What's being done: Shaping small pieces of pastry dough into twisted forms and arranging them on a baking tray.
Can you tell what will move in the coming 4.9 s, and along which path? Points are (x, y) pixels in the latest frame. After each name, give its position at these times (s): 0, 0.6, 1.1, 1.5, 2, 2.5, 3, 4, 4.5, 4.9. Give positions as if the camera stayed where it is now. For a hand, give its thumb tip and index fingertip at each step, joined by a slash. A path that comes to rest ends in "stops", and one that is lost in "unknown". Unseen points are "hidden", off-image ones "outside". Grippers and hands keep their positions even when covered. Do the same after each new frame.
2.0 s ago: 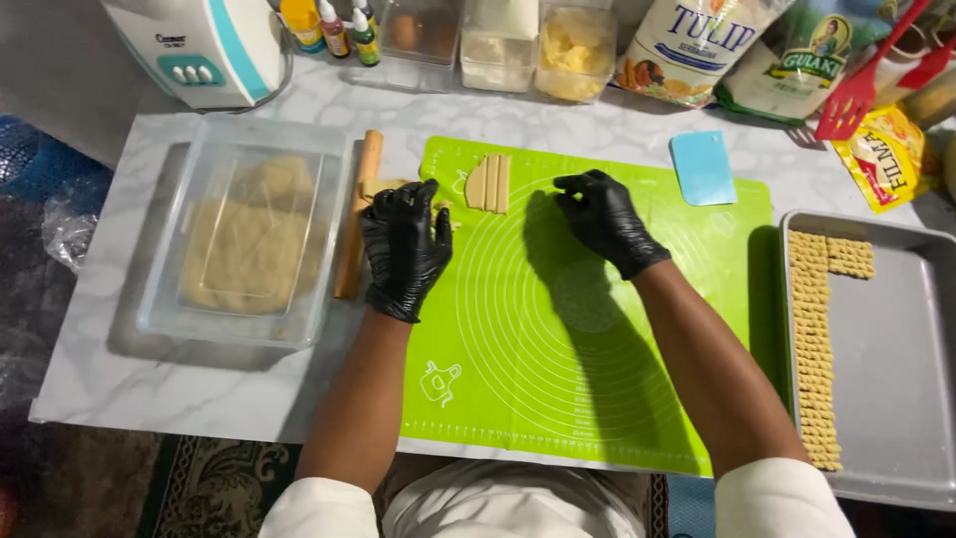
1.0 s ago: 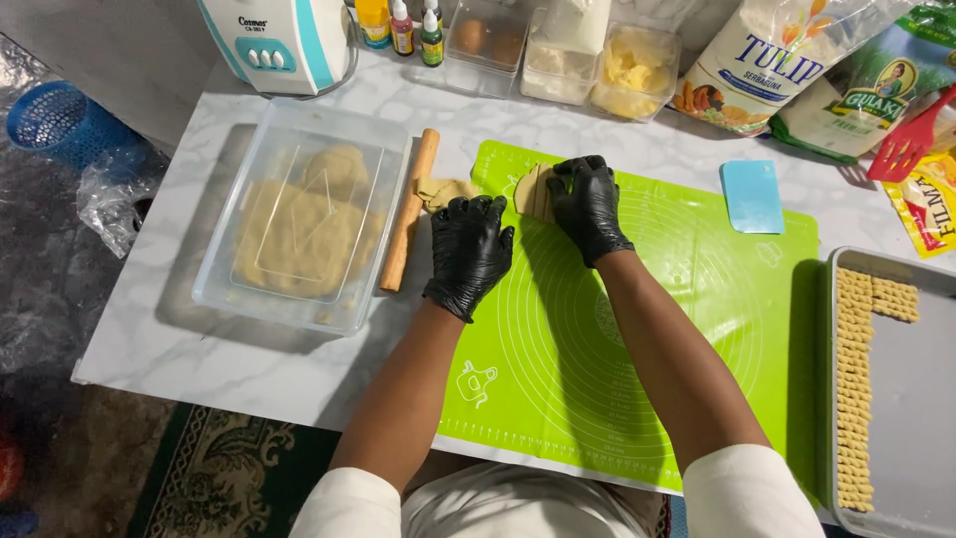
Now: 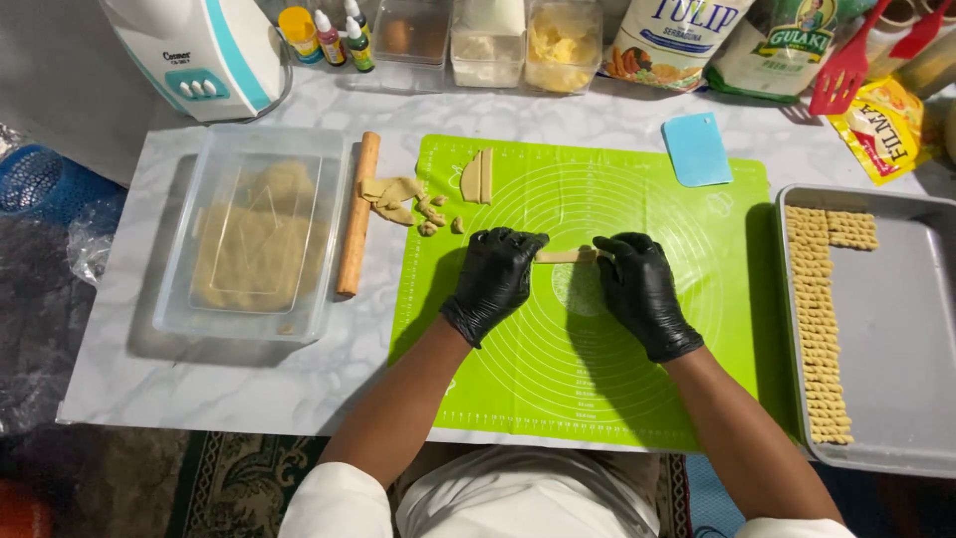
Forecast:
strip of pastry dough: (565, 257) hidden hidden hidden (570, 278) hidden hidden (575, 255) stops
left hand: (526, 261)/(546, 244) (549, 289)/(557, 241) (546, 291)/(561, 240) (543, 315)/(564, 260) (538, 309)/(550, 259) (563, 305)/(572, 263) (567, 286)/(569, 237) (562, 304)/(570, 255) (564, 298)/(569, 249) (560, 295)/(571, 250)
right hand: (600, 258)/(594, 241) (566, 288)/(558, 241) (573, 296)/(557, 248) (574, 328)/(554, 275) (582, 307)/(590, 257) (579, 322)/(567, 269) (580, 297)/(579, 243) (574, 300)/(576, 249) (582, 286)/(580, 236) (586, 299)/(588, 246)

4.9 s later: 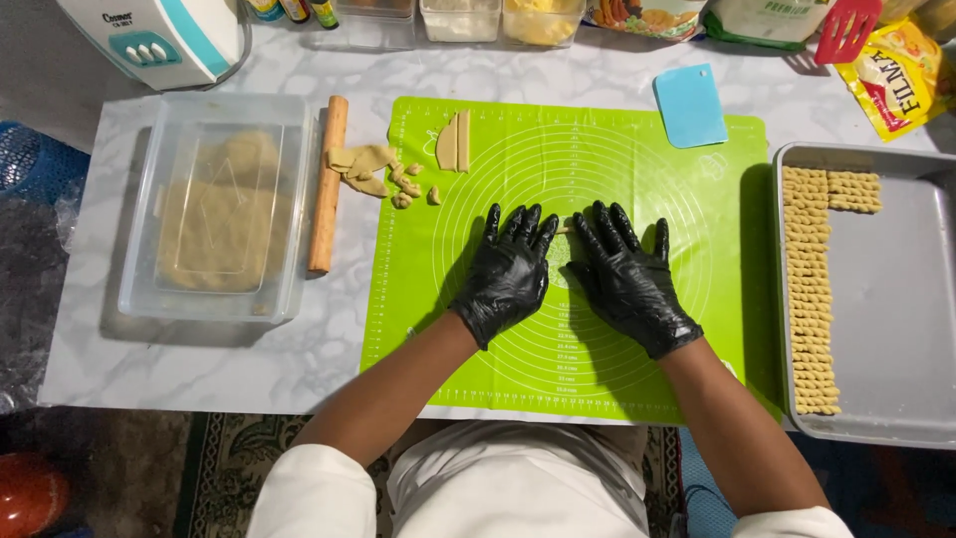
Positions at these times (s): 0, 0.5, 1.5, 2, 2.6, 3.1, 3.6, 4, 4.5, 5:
strip of pastry dough: (565, 229) (568, 224) (583, 222) (572, 227) (576, 228) (577, 232) (577, 232) (551, 236) (551, 235) (556, 227)
left hand: (545, 267)/(555, 219) (553, 252)/(557, 204) (569, 266)/(564, 209) (548, 267)/(529, 208) (554, 314)/(543, 249) (541, 297)/(542, 254) (540, 278)/(543, 273) (535, 225)/(533, 213) (554, 266)/(522, 174) (553, 237)/(560, 207)
right hand: (570, 271)/(572, 214) (570, 262)/(592, 197) (587, 276)/(603, 209) (601, 272)/(623, 209) (592, 254)/(610, 180) (614, 227)/(608, 177) (609, 192)/(600, 182) (563, 238)/(556, 210) (550, 226)/(545, 214) (570, 209)/(569, 207)

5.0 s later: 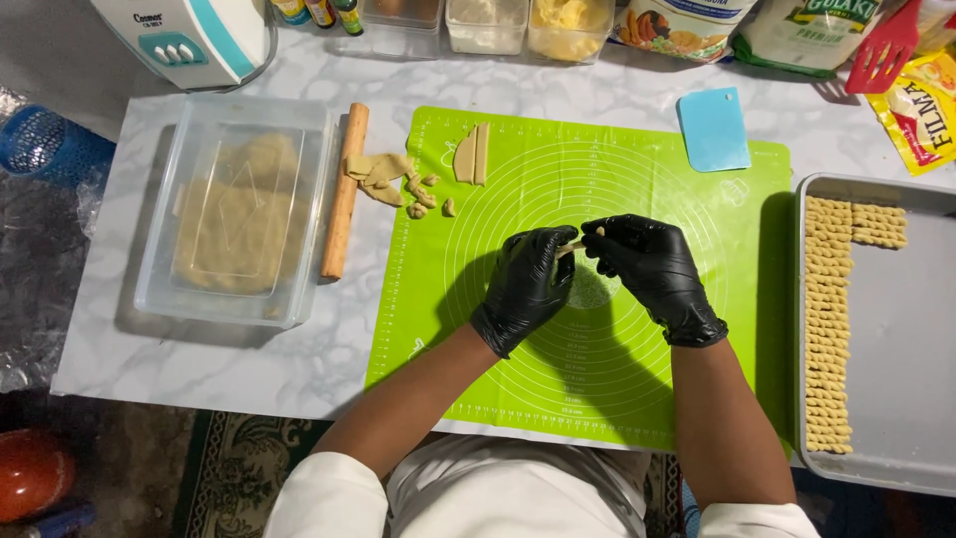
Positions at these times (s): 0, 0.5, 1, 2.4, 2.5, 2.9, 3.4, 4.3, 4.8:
strip of pastry dough: (572, 247) (572, 254) (562, 260) (561, 252) (561, 252) (569, 249) (561, 249) (550, 248) (547, 253)
left hand: (568, 256)/(577, 227) (571, 257)/(574, 253) (566, 262)/(570, 258) (564, 256)/(565, 245) (566, 258)/(564, 253) (559, 243)/(562, 242) (560, 250)/(563, 237) (536, 246)/(541, 234) (527, 255)/(537, 243)
right hand: (587, 230)/(586, 227) (587, 237)/(584, 232) (582, 243)/(579, 238) (581, 245)/(578, 243) (582, 245)/(579, 244) (581, 239)/(579, 233) (579, 243)/(579, 236) (568, 252)/(562, 241) (568, 259)/(566, 259)

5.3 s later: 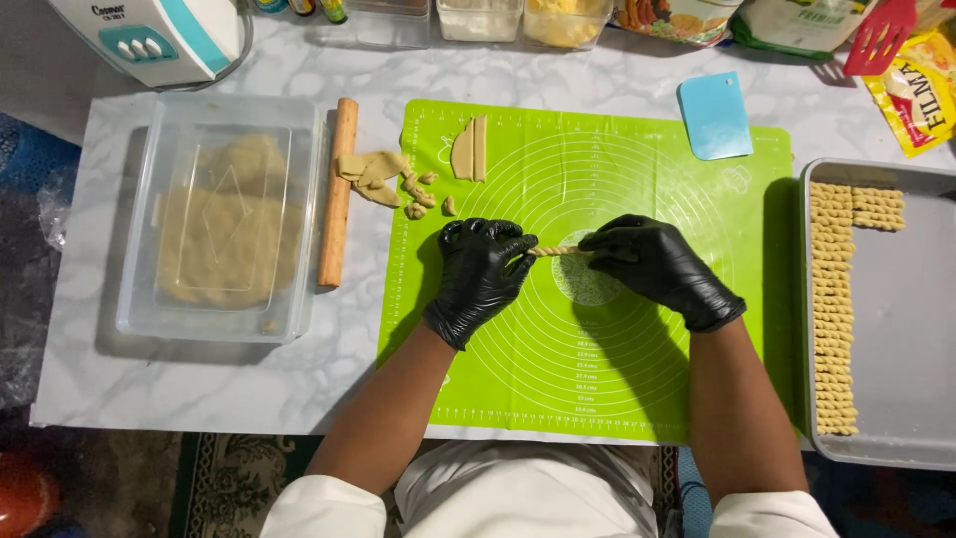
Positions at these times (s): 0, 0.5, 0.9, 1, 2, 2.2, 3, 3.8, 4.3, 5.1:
blue plastic dough scraper: (715, 117) (712, 110) (629, 204) (612, 224) (643, 149) (679, 119) (706, 107) stops
strip of pastry dough: (554, 251) (558, 252) (558, 252) (558, 252) (558, 252) (558, 252) (552, 246) (591, 243) (894, 237) (875, 241)
left hand: (532, 255)/(533, 244) (521, 261)/(527, 239) (519, 264)/(526, 240) (519, 264)/(526, 241) (524, 248)/(533, 235) (570, 218)/(582, 196) (503, 246)/(510, 227) (566, 248)/(565, 238) (863, 231)/(851, 237) (883, 245)/(884, 239)
right hand: (588, 261)/(582, 248) (692, 148)/(749, 126) (630, 233)/(669, 193) (614, 256)/(657, 202) (665, 165)/(668, 168) (712, 120)/(714, 122) (591, 250)/(577, 233) (616, 248)/(610, 240) (917, 242)/(916, 234) (889, 243)/(894, 236)

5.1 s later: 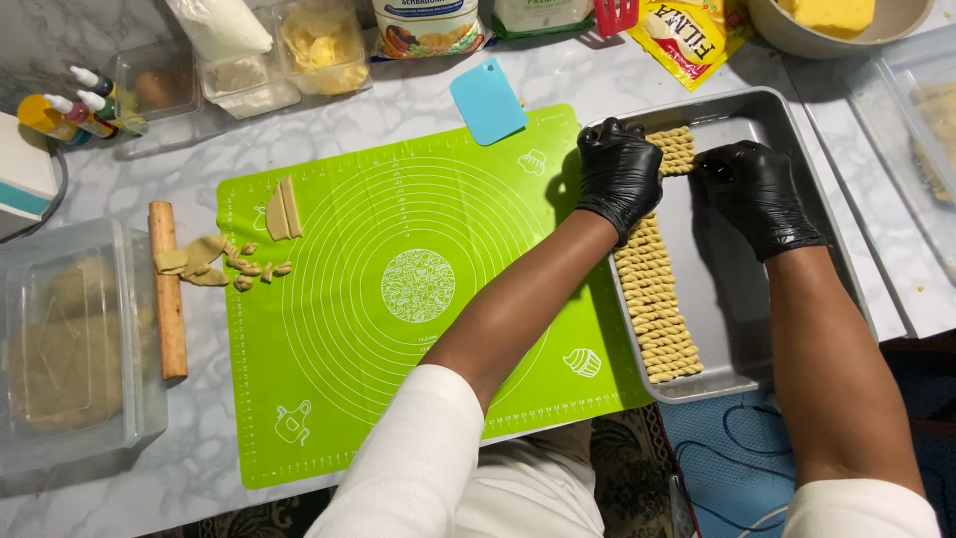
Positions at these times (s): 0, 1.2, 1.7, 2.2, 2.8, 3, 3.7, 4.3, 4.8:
strip of pastry dough: (291, 206) (291, 206) (300, 198) (295, 208) (333, 256) (362, 275) hidden hidden hidden
left hand: (673, 176)/(673, 170) (281, 254)/(282, 249) (286, 254)/(278, 246) (287, 255)/(276, 234) (328, 263)/(317, 248) (351, 285)/(348, 282) (392, 292)/(378, 249) (402, 302)/(377, 247) (403, 294)/(392, 245)
right hand: (695, 169)/(696, 161) (310, 196)/(298, 180) (290, 179)/(294, 161) (286, 189)/(284, 181) (344, 249)/(330, 236) (388, 264)/(377, 250) (407, 295)/(382, 260) (416, 307)/(385, 258) (409, 307)/(382, 256)

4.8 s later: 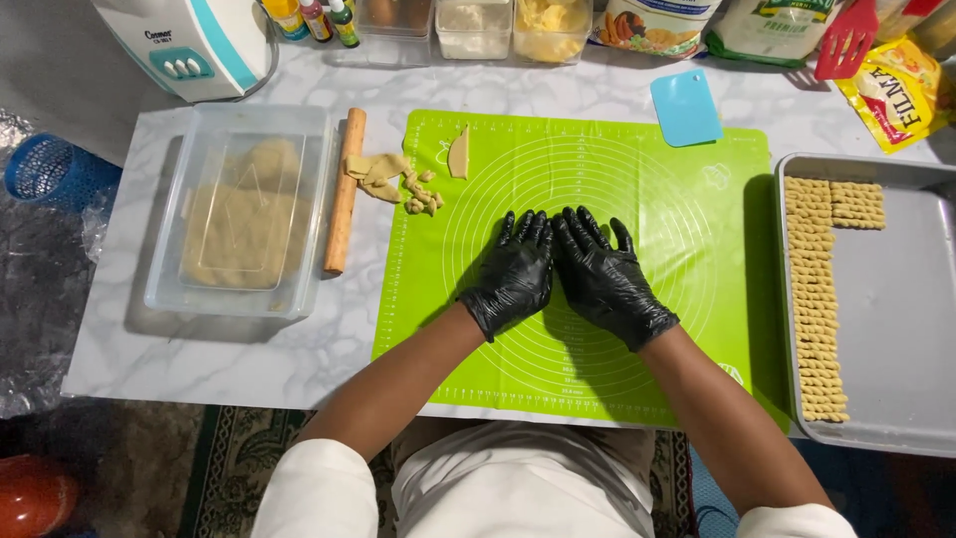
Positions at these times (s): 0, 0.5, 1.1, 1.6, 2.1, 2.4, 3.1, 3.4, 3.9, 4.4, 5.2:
left hand: (551, 267)/(558, 217) (542, 261)/(550, 212) (546, 278)/(562, 232) (535, 298)/(560, 251) (531, 272)/(552, 228) (527, 295)/(555, 251) (534, 289)/(562, 242) (540, 275)/(557, 228) (526, 302)/(528, 258) (538, 329)/(544, 279) (541, 299)/(538, 278)
right hand: (558, 280)/(552, 224) (567, 266)/(562, 216) (561, 308)/(564, 256) (564, 295)/(564, 243) (562, 309)/(555, 259) (557, 303)/(551, 248) (566, 300)/(573, 238) (566, 298)/(578, 235) (587, 289)/(596, 228) (581, 278)/(588, 205) (584, 237)/(558, 206)

